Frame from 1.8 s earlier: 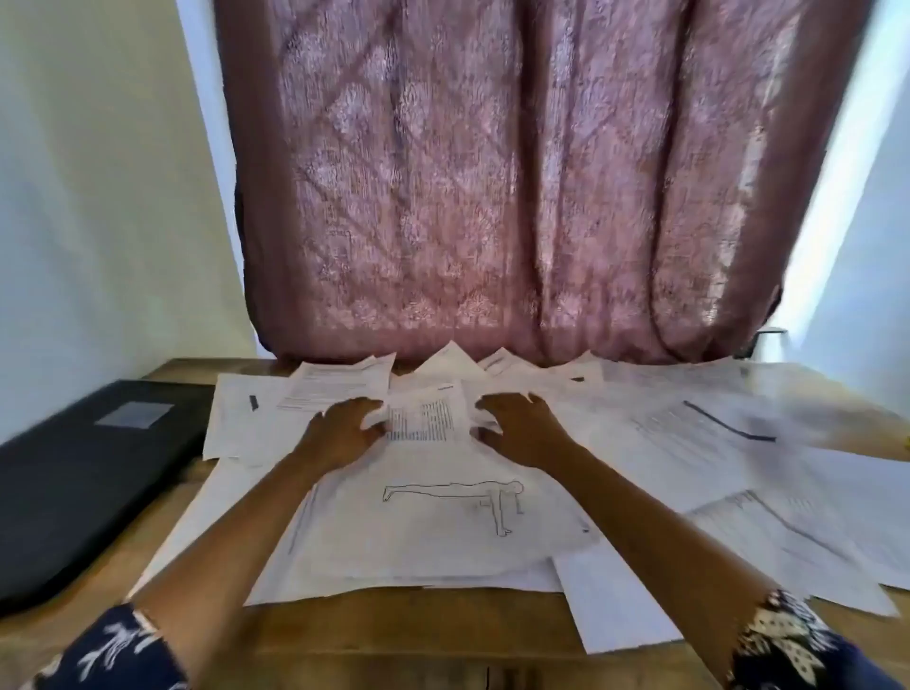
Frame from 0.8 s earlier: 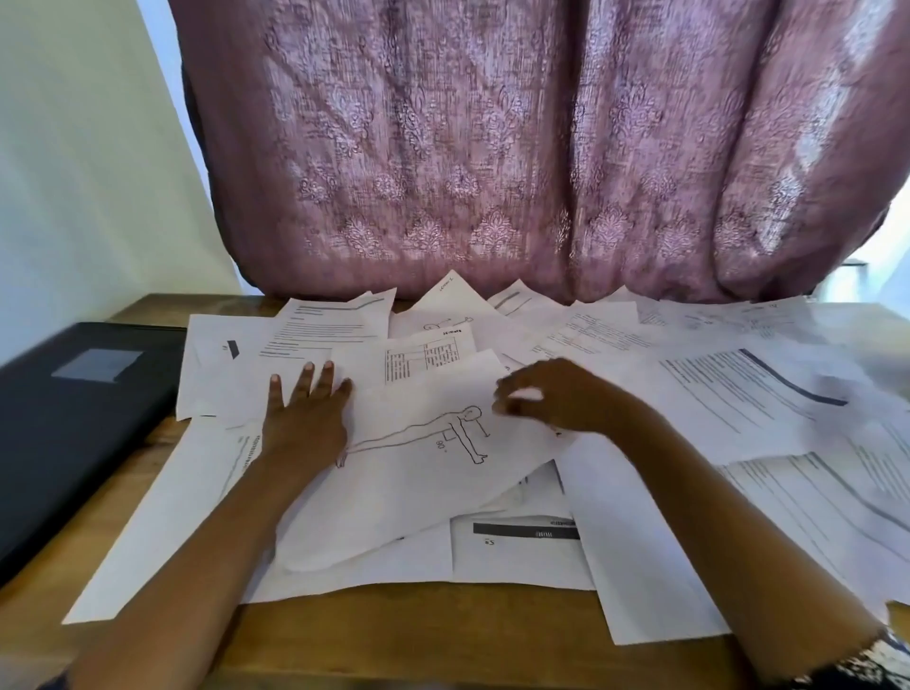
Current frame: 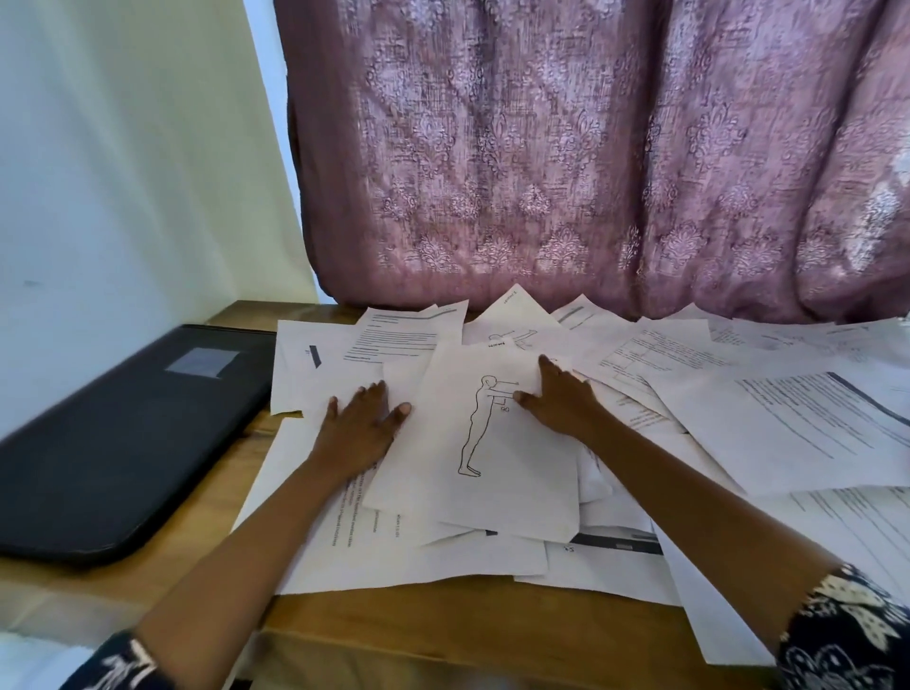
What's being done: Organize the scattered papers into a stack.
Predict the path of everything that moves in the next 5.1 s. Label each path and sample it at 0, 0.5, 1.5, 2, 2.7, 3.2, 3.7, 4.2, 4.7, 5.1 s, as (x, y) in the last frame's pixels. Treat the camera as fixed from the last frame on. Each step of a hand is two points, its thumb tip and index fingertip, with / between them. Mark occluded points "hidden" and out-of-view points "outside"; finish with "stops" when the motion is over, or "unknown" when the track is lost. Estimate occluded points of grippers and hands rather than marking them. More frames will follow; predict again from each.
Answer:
sheet with human figure drawing: (483, 438) (472, 434) (461, 399) (458, 398) (466, 421) (466, 421) (466, 421) hidden hidden hidden
task sheet with dark header bar: (370, 524) (370, 524) (370, 524) (381, 531) outside outside outside (470, 404) (471, 406) (460, 416)
printed sheet with dark header bar: (316, 364) (326, 366) (328, 371) (322, 384) (322, 384) (322, 384) (322, 384) (322, 384) (331, 376) (323, 397)
sheet with lines of text: (402, 334) (402, 334) (408, 328) (383, 350) stops
left hand: (405, 403)/(381, 381) (347, 394)/(340, 372) (400, 362)/(386, 361) (352, 511)/(346, 447) (357, 586)/(364, 498) (284, 654)/(270, 659) (308, 664)/(311, 638) (392, 384)/(387, 369) (369, 405)/(347, 375) (335, 437)/(351, 395)
right hand: (515, 388)/(542, 354) (513, 393)/(547, 355) (478, 327)/(497, 320) (458, 455)/(448, 425) (444, 597)/(473, 503) outside/(511, 589) (531, 609)/(555, 524) (532, 340)/(547, 314) (470, 353)/(495, 318) (462, 357)/(483, 317)

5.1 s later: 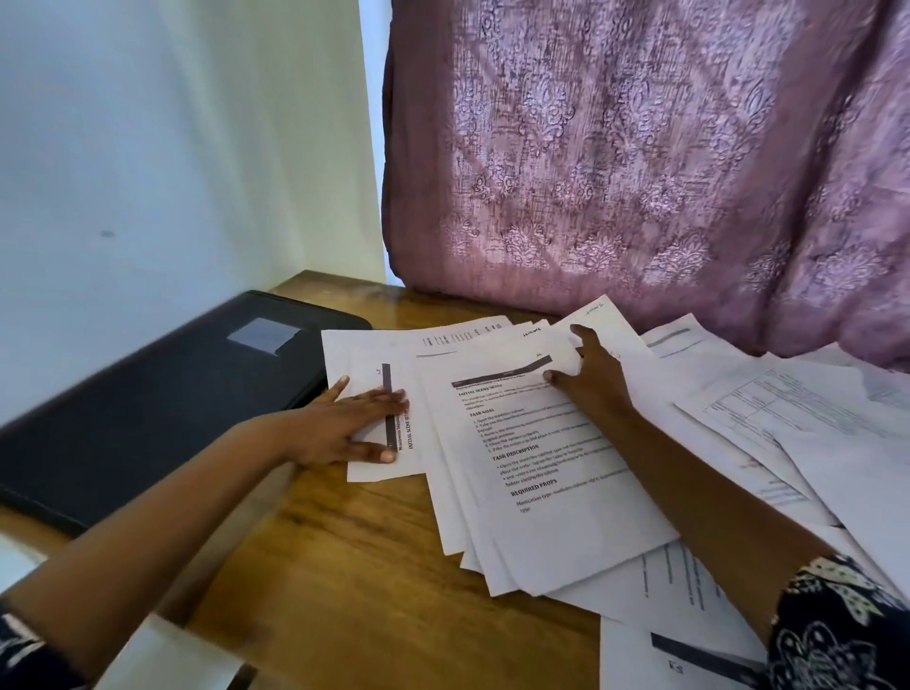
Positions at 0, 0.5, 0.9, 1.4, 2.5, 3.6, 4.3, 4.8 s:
task sheet with dark header bar: (543, 455) (557, 455) (544, 433) (519, 432) (567, 486) (587, 437) (448, 463) (452, 443)
printed sheet with dark header bar: (384, 401) (389, 426) (383, 403) (367, 413) (372, 409) hidden hidden hidden
sheet with lines of text: (462, 337) (462, 337) (462, 337) (462, 337) (462, 337) (425, 388) hidden hidden
left hand: (394, 454)/(412, 398) (378, 483)/(418, 437) (346, 435)/(355, 384) (349, 447)/(306, 410) (321, 354)/(328, 353) (395, 382)/(391, 355) (409, 431)/(376, 396) (399, 416)/(375, 407)
right hand: (542, 372)/(572, 327) (553, 359)/(576, 340) (543, 341)/(549, 327) (529, 341)/(535, 330) (579, 397)/(592, 373) (632, 376)/(649, 350) (547, 377)/(542, 371) (513, 445)/(541, 421)

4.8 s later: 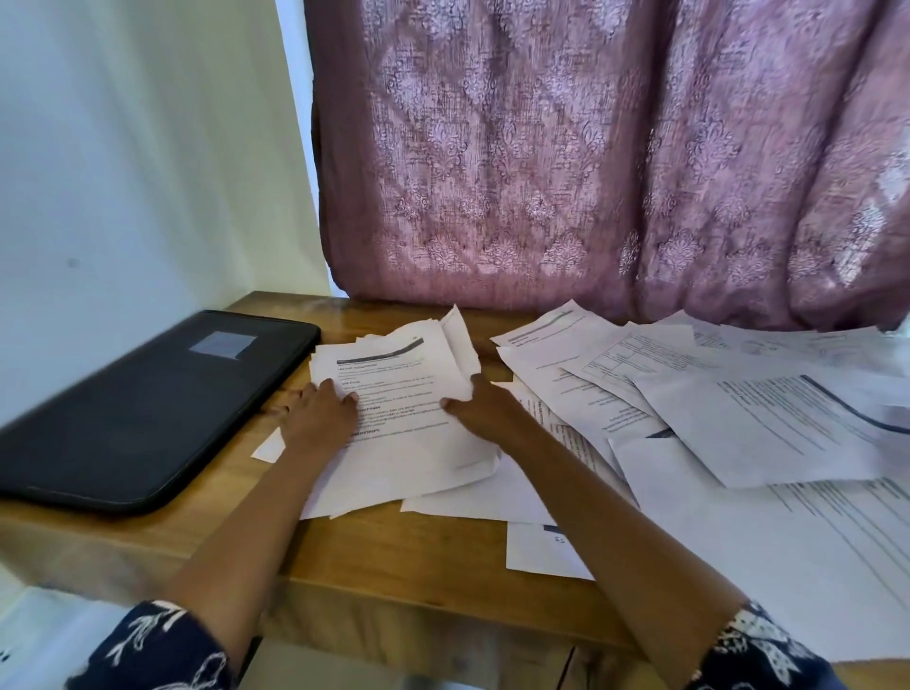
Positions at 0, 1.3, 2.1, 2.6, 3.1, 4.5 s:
task sheet with dark header bar: (398, 413) (379, 426) (353, 391) (344, 389) stops
half-printed text sheet: (498, 491) (498, 491) (498, 491) (498, 491) (581, 509) (640, 505)
left hand: (350, 391)/(330, 389) (311, 417)/(305, 390) (336, 466)/(348, 403) (405, 412)/(407, 370) (576, 481)/(553, 437) (586, 482)/(549, 424)
right hand: (440, 394)/(463, 379) (418, 393)/(435, 357) (422, 379)/(415, 370) (469, 379)/(478, 350) (671, 478)/(665, 430) (703, 468)/(737, 447)

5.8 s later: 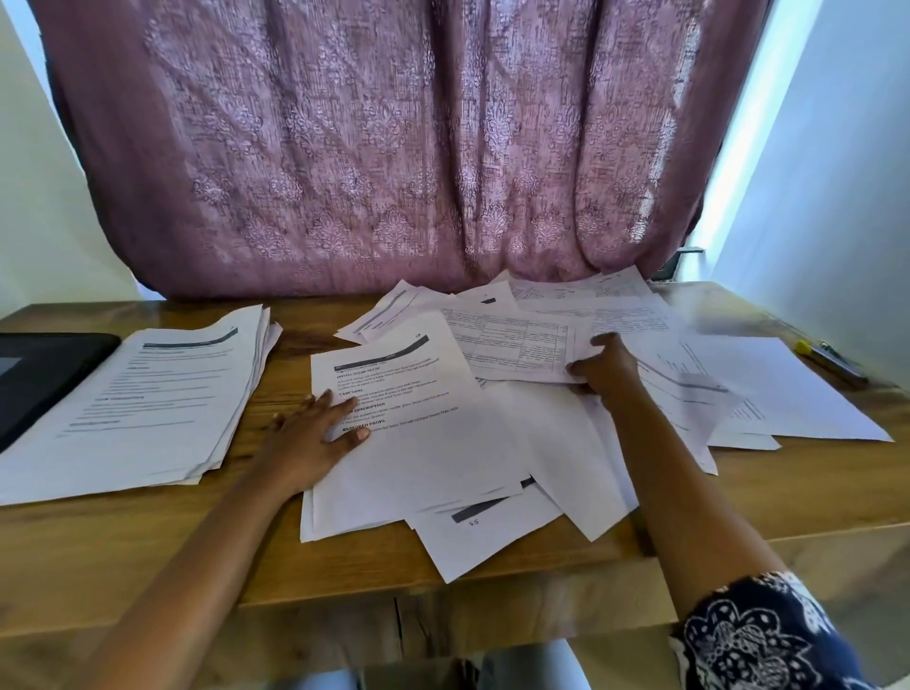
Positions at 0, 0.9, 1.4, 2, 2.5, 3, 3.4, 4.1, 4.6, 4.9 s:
printed sheet with dark header bar: (412, 427) (381, 479) hidden hidden hidden hidden hidden hidden hidden hidden
sheet with printed table: (519, 341) (443, 396) (388, 440) (388, 437) (394, 437) (394, 437) hidden hidden hidden hidden
task sheet with dark header bar: hidden hidden (490, 335) (480, 297) (441, 291) (422, 420) (407, 416) (389, 429) hidden hidden
half-printed sheet with header: hidden hidden hidden hidden hidden hidden (480, 319) (451, 280) (383, 400) (395, 409)
left hand: (365, 425)/(354, 391) (341, 367)/(330, 369) (362, 396)/(341, 363) (361, 395)/(341, 363) (170, 351)/(83, 376) (341, 368)/(310, 353) (344, 398)/(339, 371) (334, 417)/(331, 387) (308, 369)/(297, 369) (345, 410)/(320, 380)
right hand: (572, 364)/(592, 344) (461, 339)/(456, 333) (524, 326)/(522, 316) (525, 263)/(524, 259) (394, 171)/(395, 172) (436, 311)/(425, 280) (494, 332)/(523, 310) (521, 294)/(516, 286) (350, 451)/(371, 426) (508, 344)/(530, 330)

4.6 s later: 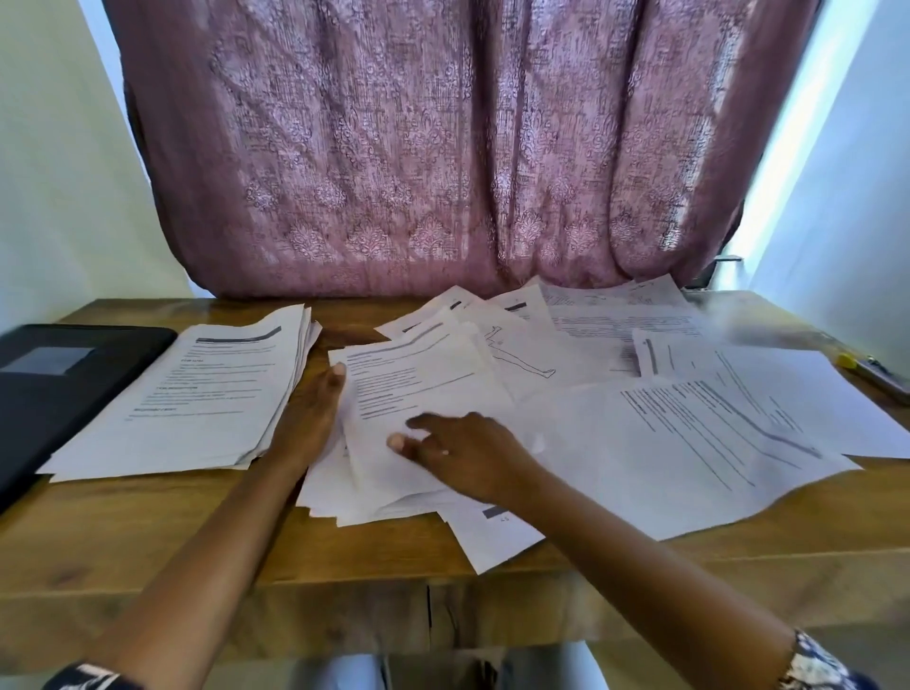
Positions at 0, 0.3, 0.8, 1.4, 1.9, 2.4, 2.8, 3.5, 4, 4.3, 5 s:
half-printed sheet with header: (419, 398) (428, 408) (422, 405) (411, 417) hidden hidden hidden hidden hidden hidden hidden
sheet with human figure drawing: (523, 356) (519, 352) (515, 305) (515, 310) (446, 407) (406, 413) (407, 411) (389, 414) (310, 295) (218, 385) (290, 351)
left hand: (349, 367)/(338, 366) (382, 406)/(358, 377) (372, 405)/(357, 376) (348, 379)/(344, 384) (374, 394)/(335, 348) (371, 382)/(322, 350) (366, 396)/(325, 358) (356, 382)/(321, 345) (269, 318)/(251, 292) (158, 386)/(132, 358) (420, 399)/(406, 366)
right hand: (391, 444)/(409, 423) (539, 349)/(561, 336) (575, 278)/(579, 272) (602, 315)/(609, 337) (483, 380)/(509, 383) (471, 382)/(479, 355) (489, 364)/(489, 373) (450, 382)/(434, 346) (369, 308)/(383, 278) (270, 367)/(290, 350) (490, 390)/(504, 377)

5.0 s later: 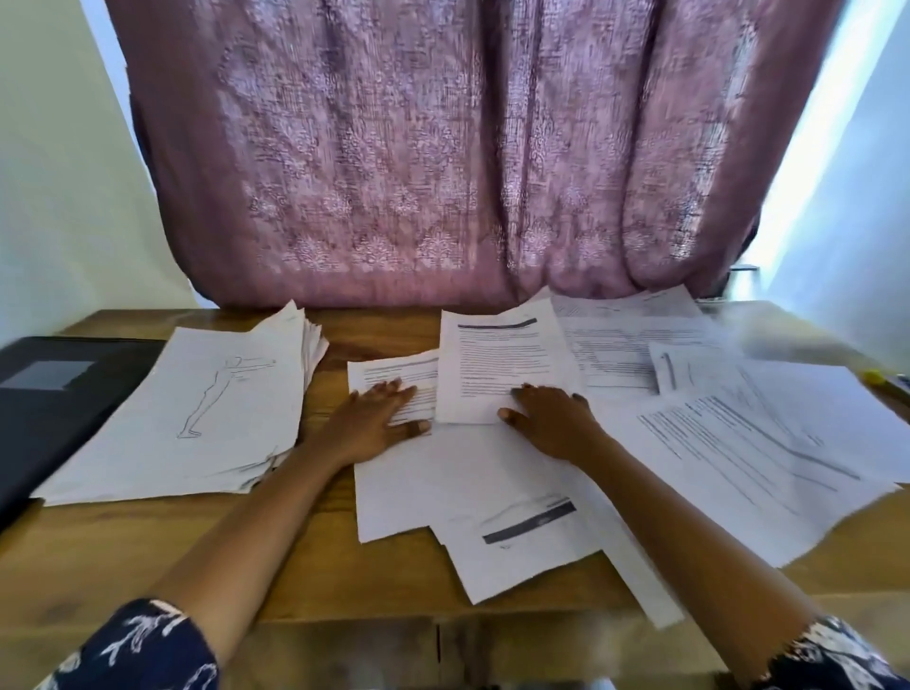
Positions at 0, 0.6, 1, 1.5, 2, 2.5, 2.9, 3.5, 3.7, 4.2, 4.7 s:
densely printed sheet with header bar: (500, 363) (438, 428) (447, 434) (438, 428) (438, 428) (438, 428) (438, 428) hidden hidden hidden hidden
half-printed sheet with thin header: (732, 462) (732, 462) (720, 490) (712, 501) (786, 425) (810, 433) (754, 410) (486, 414) (475, 410) (478, 408) hidden
sheet with printed table: (626, 353) (626, 353) (626, 353) (626, 353) (626, 353) (626, 353) (626, 353) (626, 353) (672, 349) (659, 354) (435, 407)
left hand: (430, 419)/(413, 381) (400, 402)/(366, 356) (473, 409)/(467, 366) (666, 438)/(636, 393) (698, 418)/(672, 370) (703, 437)/(677, 394) (627, 360)/(605, 325) (438, 412)/(403, 371) (419, 412)/(405, 379) (418, 413)/(407, 379) (343, 350)/(347, 357)
right hand: (502, 408)/(515, 393) (458, 437)/(478, 399) (542, 478)/(590, 434) (805, 511)/(856, 464) (825, 363)/(807, 337) (729, 381)/(716, 345) (739, 336)/(727, 318) (548, 356)/(548, 331) (599, 369)/(612, 340) (612, 367)/(610, 358) (495, 462)/(469, 444)

